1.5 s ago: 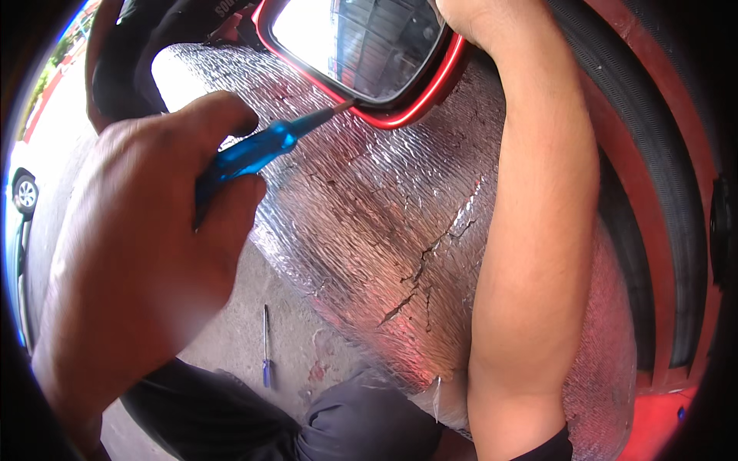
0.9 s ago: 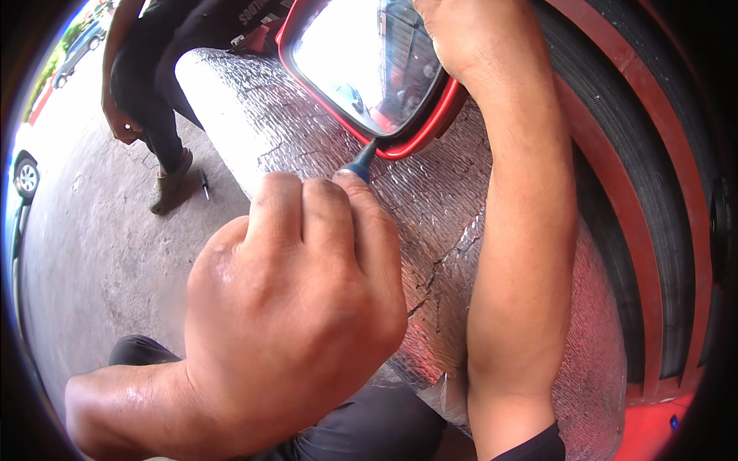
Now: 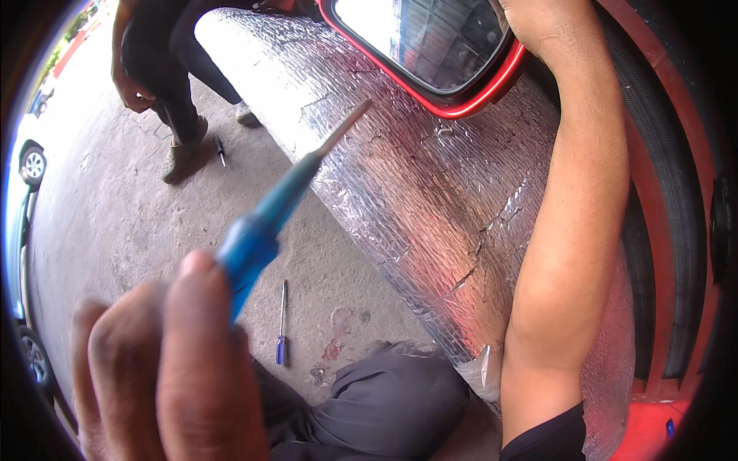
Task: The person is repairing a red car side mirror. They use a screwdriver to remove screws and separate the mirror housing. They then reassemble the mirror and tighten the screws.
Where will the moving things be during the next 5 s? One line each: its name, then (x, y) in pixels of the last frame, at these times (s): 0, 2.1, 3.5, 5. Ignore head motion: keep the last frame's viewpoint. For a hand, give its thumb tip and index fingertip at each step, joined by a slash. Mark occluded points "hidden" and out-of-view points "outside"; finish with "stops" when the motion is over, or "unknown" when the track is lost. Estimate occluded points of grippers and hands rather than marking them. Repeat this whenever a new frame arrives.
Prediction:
red car side mirror: (421, 44) (431, 31) (329, 5) (301, 50)
light blue handled screwdriver: (277, 207) (189, 262) (229, 307) (229, 307)
left hand: (202, 332)/(200, 264) (202, 277)/(196, 282) (352, 20)/(350, 25) (221, 119)/(258, 107)
right hand: outside outside (443, 123)/outside (385, 128)/(406, 108)

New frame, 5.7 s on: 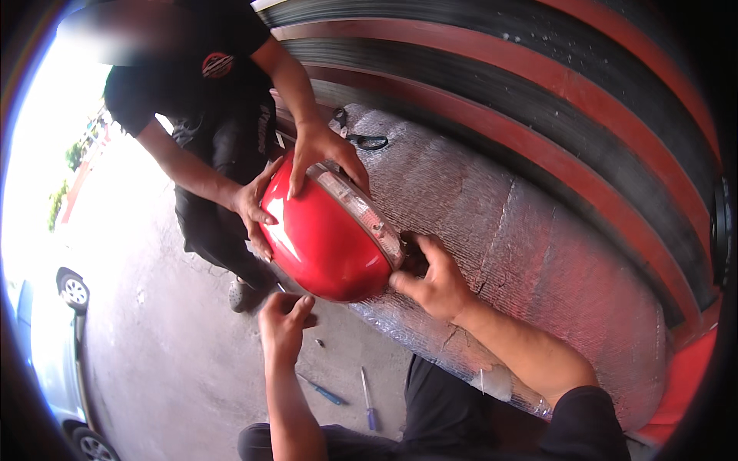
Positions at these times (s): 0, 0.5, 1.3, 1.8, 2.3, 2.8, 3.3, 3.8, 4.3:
red car side mirror: (329, 230) (326, 242) (311, 224) (311, 222) (311, 222) (309, 221) (318, 234) stops
left hand: (302, 296)/(295, 295) (379, 273)/(392, 237) (386, 275)/(391, 258) (391, 280)/(399, 252) (398, 272)/(397, 260) (396, 271)/(408, 241) (292, 279)/(256, 270) (295, 263)/(258, 233) (290, 166)/(275, 170)
right hand: (384, 283)/(400, 237) (371, 301)/(395, 262) (380, 292)/(391, 249) (384, 284)/(397, 253) (387, 278)/(398, 257) (387, 280)/(398, 245) (381, 287)/(397, 248) (382, 290)/(385, 218) (380, 294)/(380, 223)

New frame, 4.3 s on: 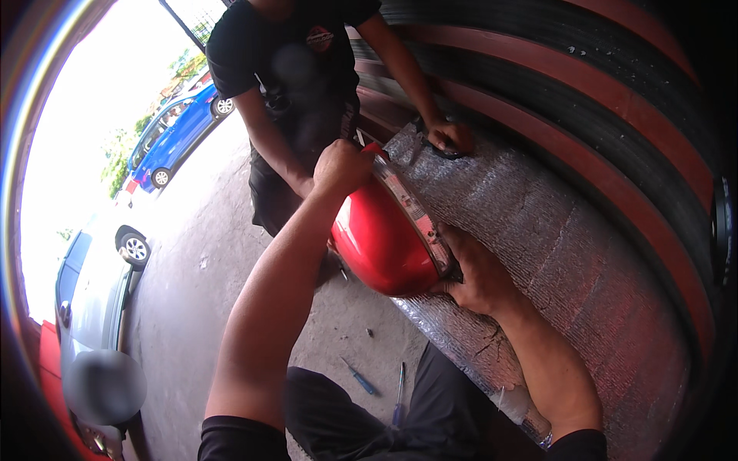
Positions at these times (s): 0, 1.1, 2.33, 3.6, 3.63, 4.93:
red car side mirror: (386, 228) (381, 230) (366, 222) (378, 226) (378, 226) (398, 222)
left hand: (366, 160)/(352, 162) (365, 162)/(348, 156) (420, 275)/(437, 244) (415, 284)/(361, 269) (415, 283)/(362, 269) (365, 169)/(362, 164)
right hand: (431, 291)/(441, 222) (434, 286)/(441, 229) (429, 276)/(439, 221) (431, 223)/(432, 181) (418, 205)/(420, 167) (356, 157)/(364, 154)

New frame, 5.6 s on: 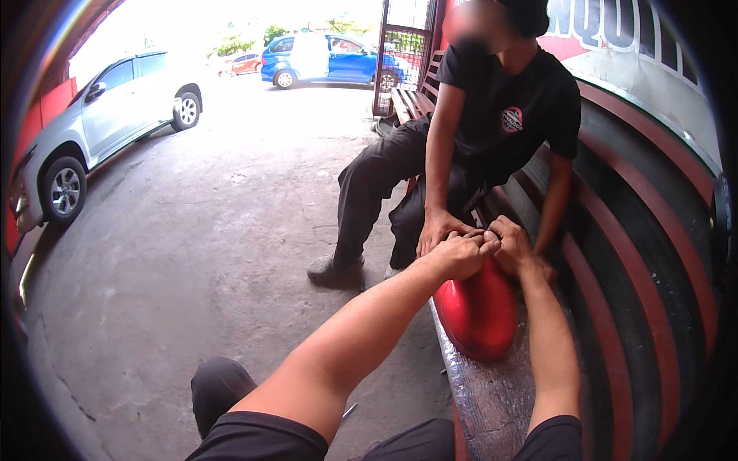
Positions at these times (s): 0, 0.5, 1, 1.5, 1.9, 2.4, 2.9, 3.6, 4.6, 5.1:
red car side mirror: (476, 300) (473, 301) (475, 292) (481, 290) (480, 288) (474, 300) (472, 296) (486, 290) (496, 293) (488, 284)
left hand: (496, 248)/(491, 243) (471, 249)/(477, 237) (442, 357)/(458, 310) (500, 354)/(528, 335) (506, 361)/(532, 347) (495, 235)/(482, 228) (497, 236)/(487, 225) (514, 303)/(530, 271) (481, 348)/(519, 317) (492, 350)/(514, 340)
right hand: (490, 232)/(493, 235) (484, 228)/(488, 231) (515, 281)/(522, 264) (518, 309)/(512, 286) (509, 315)/(508, 290) (511, 315)/(514, 289) unknown

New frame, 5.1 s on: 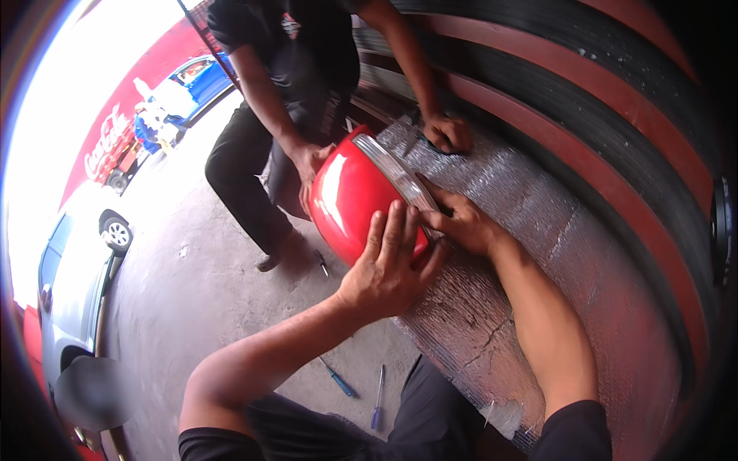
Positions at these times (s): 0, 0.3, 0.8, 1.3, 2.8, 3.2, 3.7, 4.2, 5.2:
red car side mirror: (371, 198) (384, 209) (383, 213) (384, 206) stops
left hand: (425, 264)/(443, 239) (364, 159)/(341, 135) (357, 131)/(343, 137) (402, 214)/(397, 162) (369, 165)/(341, 143) (366, 131)/(340, 134) (357, 136)/(339, 137) (356, 137)/(339, 139) (336, 288)/(328, 276)
right hand: (425, 217)/(413, 185) (423, 220)/(421, 182) (422, 215)/(418, 176) (434, 247)/(418, 188) (435, 264)/(421, 172) (440, 265)/(425, 164) (433, 275)/(425, 172) (435, 277)/(426, 174) (452, 244)/(437, 173)

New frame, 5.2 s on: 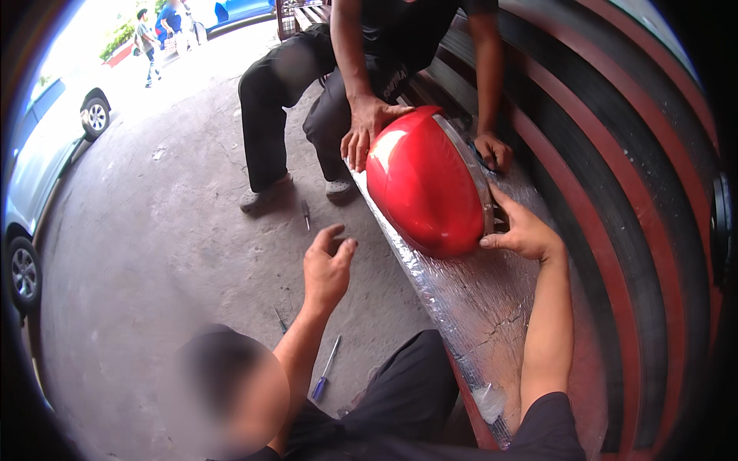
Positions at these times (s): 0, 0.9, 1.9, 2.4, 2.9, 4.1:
left hand: (351, 241)/(341, 226) (399, 173)/(388, 194) (388, 184)/(384, 194) (378, 189)/(368, 186) (410, 150)/(406, 139) (463, 176)/(468, 135)
right hand: (479, 241)/(484, 178) (430, 116)/(435, 116) (442, 117)/(442, 118) (442, 119)/(445, 109) (450, 131)/(443, 118) (447, 131)/(431, 117)

